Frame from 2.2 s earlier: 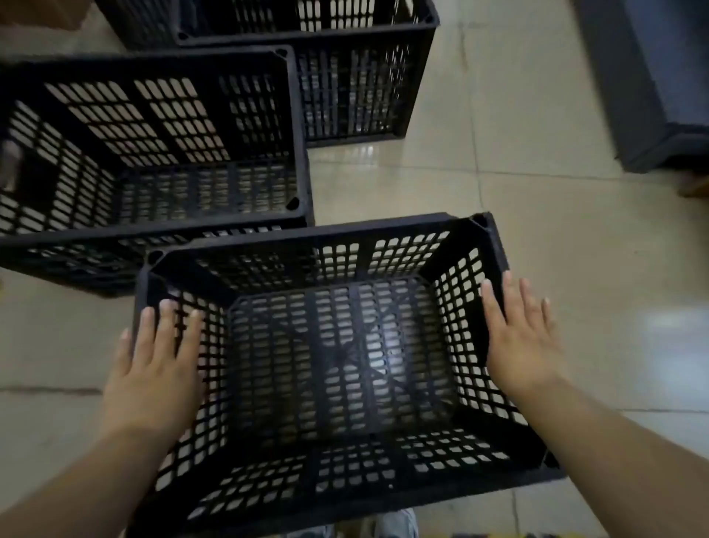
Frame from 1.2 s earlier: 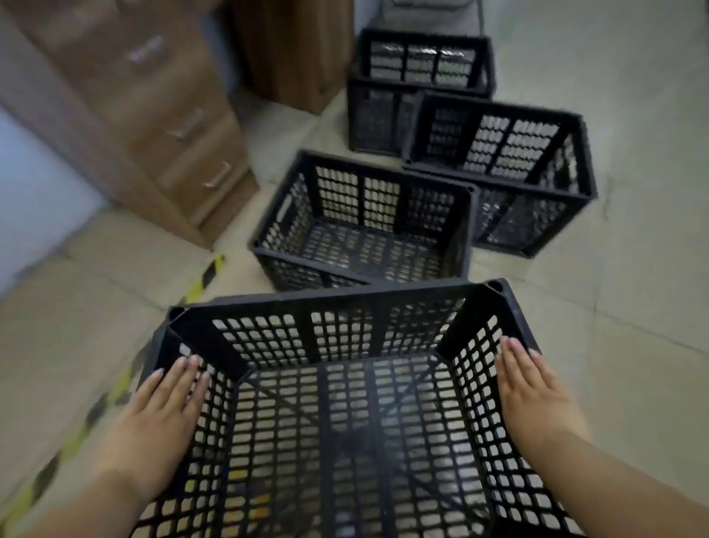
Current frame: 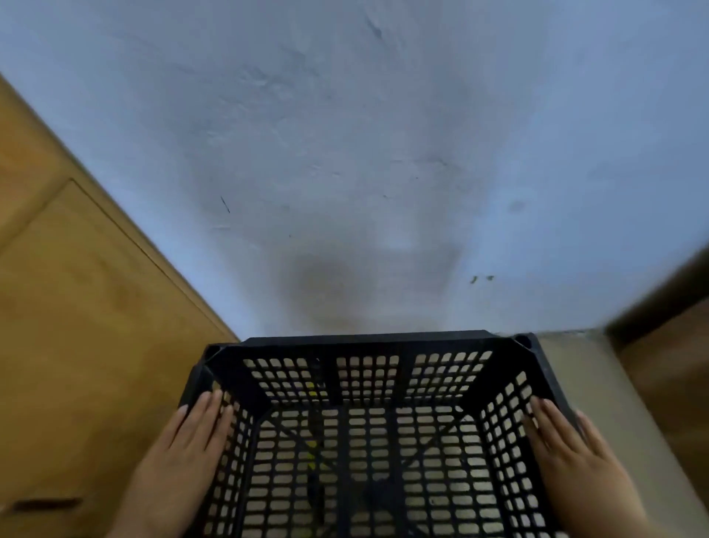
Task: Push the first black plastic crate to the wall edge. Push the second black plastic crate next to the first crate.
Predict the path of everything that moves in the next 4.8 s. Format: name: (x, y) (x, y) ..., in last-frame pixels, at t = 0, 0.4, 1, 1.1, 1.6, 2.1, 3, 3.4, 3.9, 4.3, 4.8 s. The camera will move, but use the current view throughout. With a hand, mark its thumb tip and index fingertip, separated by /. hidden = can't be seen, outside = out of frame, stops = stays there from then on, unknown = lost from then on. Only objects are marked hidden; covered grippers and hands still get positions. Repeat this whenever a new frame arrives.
black plastic crate: (371, 449) (352, 408) (335, 399) (337, 396) (333, 372) stops
left hand: (205, 452)/(237, 395) (231, 407)/(249, 360) (244, 369)/(243, 330) (258, 354)/(257, 320) (456, 370)/(478, 329) outside outside outside outside outside outside
right hand: (535, 443)/(522, 391) (450, 376)/(450, 355) (421, 372)/(423, 349) (423, 363)/(424, 343) outside unknown

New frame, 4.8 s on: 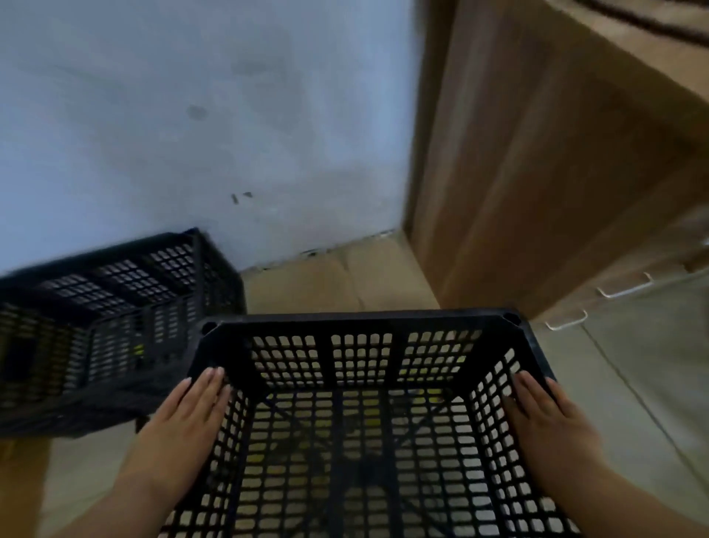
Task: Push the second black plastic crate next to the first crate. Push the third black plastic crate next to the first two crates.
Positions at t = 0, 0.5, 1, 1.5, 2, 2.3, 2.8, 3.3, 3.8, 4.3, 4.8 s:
black plastic crate: (363, 438) (341, 348) (328, 296) (320, 287) (314, 268) stops
left hand: (214, 417)/(235, 373) (202, 303)/(215, 268) (221, 267)/(228, 235) (247, 251)/(233, 218) (347, 303)/(352, 250) (579, 384)/(603, 342) outside outside outside outside outside
right hand: (503, 422)/(492, 382) (440, 283)/(426, 260) (396, 224)/(385, 209) (381, 228)/(374, 208) (486, 296)/(484, 255) outside outside outside outside outside outside

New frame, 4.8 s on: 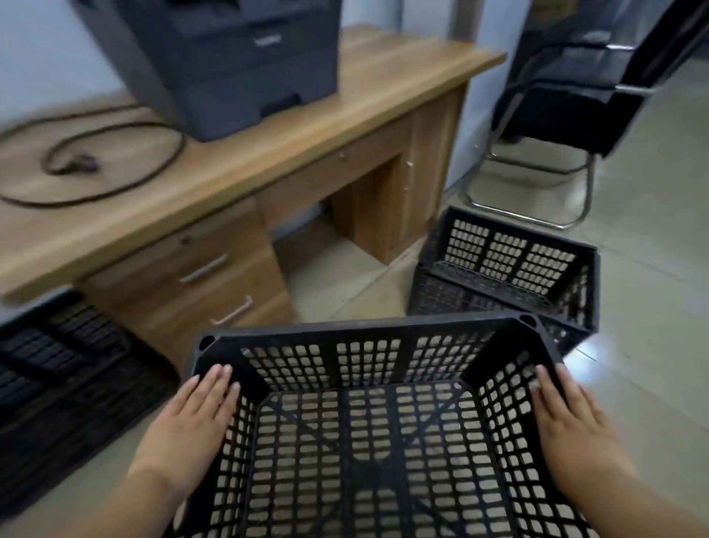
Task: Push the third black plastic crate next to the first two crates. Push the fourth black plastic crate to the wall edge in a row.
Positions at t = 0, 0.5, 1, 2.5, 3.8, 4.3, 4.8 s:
black plastic crate: (371, 438) outside outside outside stops
left hand: (226, 411)/(244, 372) outside outside outside (322, 320)/(348, 279) (459, 213)/(467, 187) (453, 236)/(459, 219)
right hand: (557, 445)/(543, 407) (80, 517)/(111, 486) outside outside (533, 371)/(573, 326) (608, 253)/(631, 223) (582, 269)/(591, 249)

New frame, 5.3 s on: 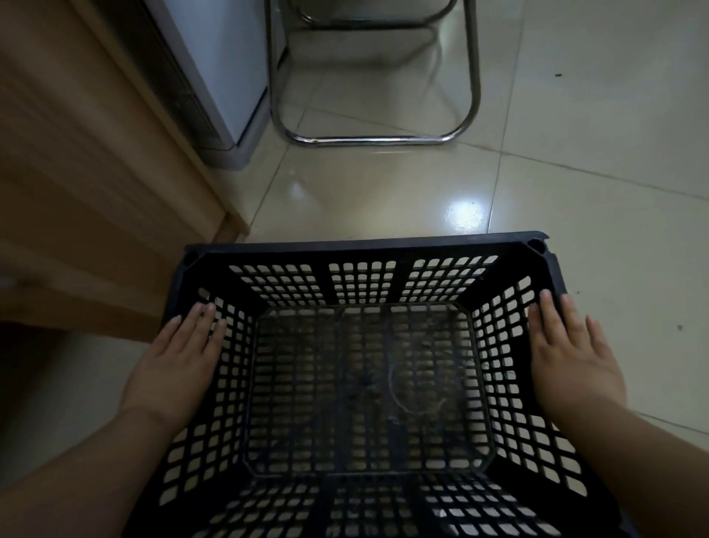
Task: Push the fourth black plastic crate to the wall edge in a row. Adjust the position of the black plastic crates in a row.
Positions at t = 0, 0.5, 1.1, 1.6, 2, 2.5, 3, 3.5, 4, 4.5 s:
black plastic crate: (366, 388) outside hidden hidden hidden hidden hidden hidden hidden hidden
left hand: (200, 353)/(222, 308) outside unknown
right hand: (544, 343)/(539, 290) outside/(595, 441) unknown

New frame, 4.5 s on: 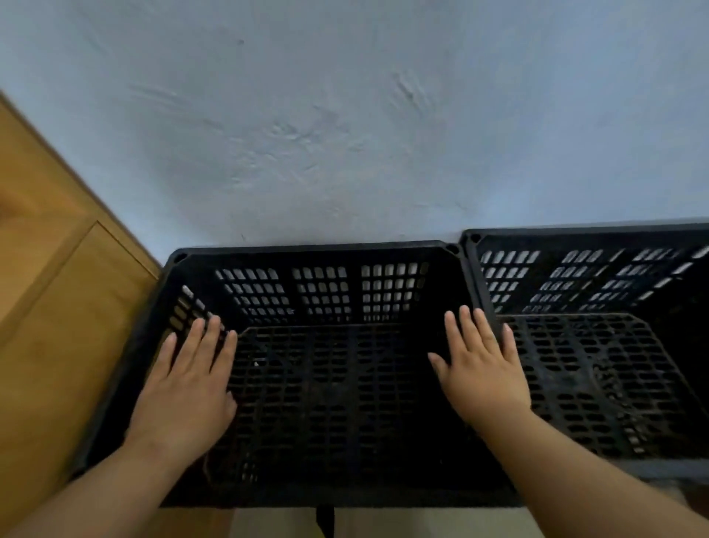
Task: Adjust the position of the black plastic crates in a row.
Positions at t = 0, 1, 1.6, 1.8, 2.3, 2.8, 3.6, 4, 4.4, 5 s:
black plastic crate: (321, 372) (321, 381) (320, 369) (318, 369) (321, 387) (321, 395) (325, 353) stops
black plastic crate: (598, 344) (598, 344) (598, 344) (598, 344) (598, 344) (598, 344) (598, 344) (598, 344) (633, 338) (645, 355)
left hand: (214, 418)/(218, 347) (159, 353)/(176, 303) (155, 360)/(171, 303) (155, 360)/(170, 303) (167, 366)/(174, 307) (160, 367)/(178, 302) (268, 329)/(254, 269) (523, 299)/(526, 226) (511, 304)/(529, 261) (519, 310)/(528, 275)
right hand: (432, 342)/(451, 300) (464, 343)/(456, 302) (464, 346)/(448, 303) (465, 349)/(446, 304) (464, 356)/(449, 314) (486, 387)/(467, 330) (543, 306)/(557, 256) outside outside outside

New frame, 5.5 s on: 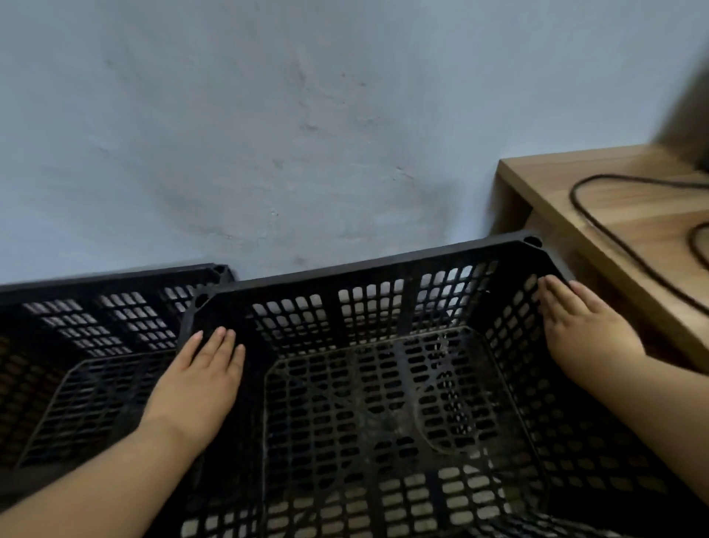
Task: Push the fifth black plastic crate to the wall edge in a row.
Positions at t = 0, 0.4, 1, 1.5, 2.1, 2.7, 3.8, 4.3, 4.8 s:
black plastic crate: (382, 399) (448, 448) outside outside outside outside outside outside outside
left hand: (221, 371)/(246, 328) (96, 393)/(184, 317) unknown
right hand: (547, 330)/(532, 292) outside (516, 18)/outside (157, 158)/(188, 118) (99, 203)/(148, 215) (144, 252)/(147, 199) (104, 168)/(111, 126) (150, 242)/(155, 180) (125, 193)/(135, 160)

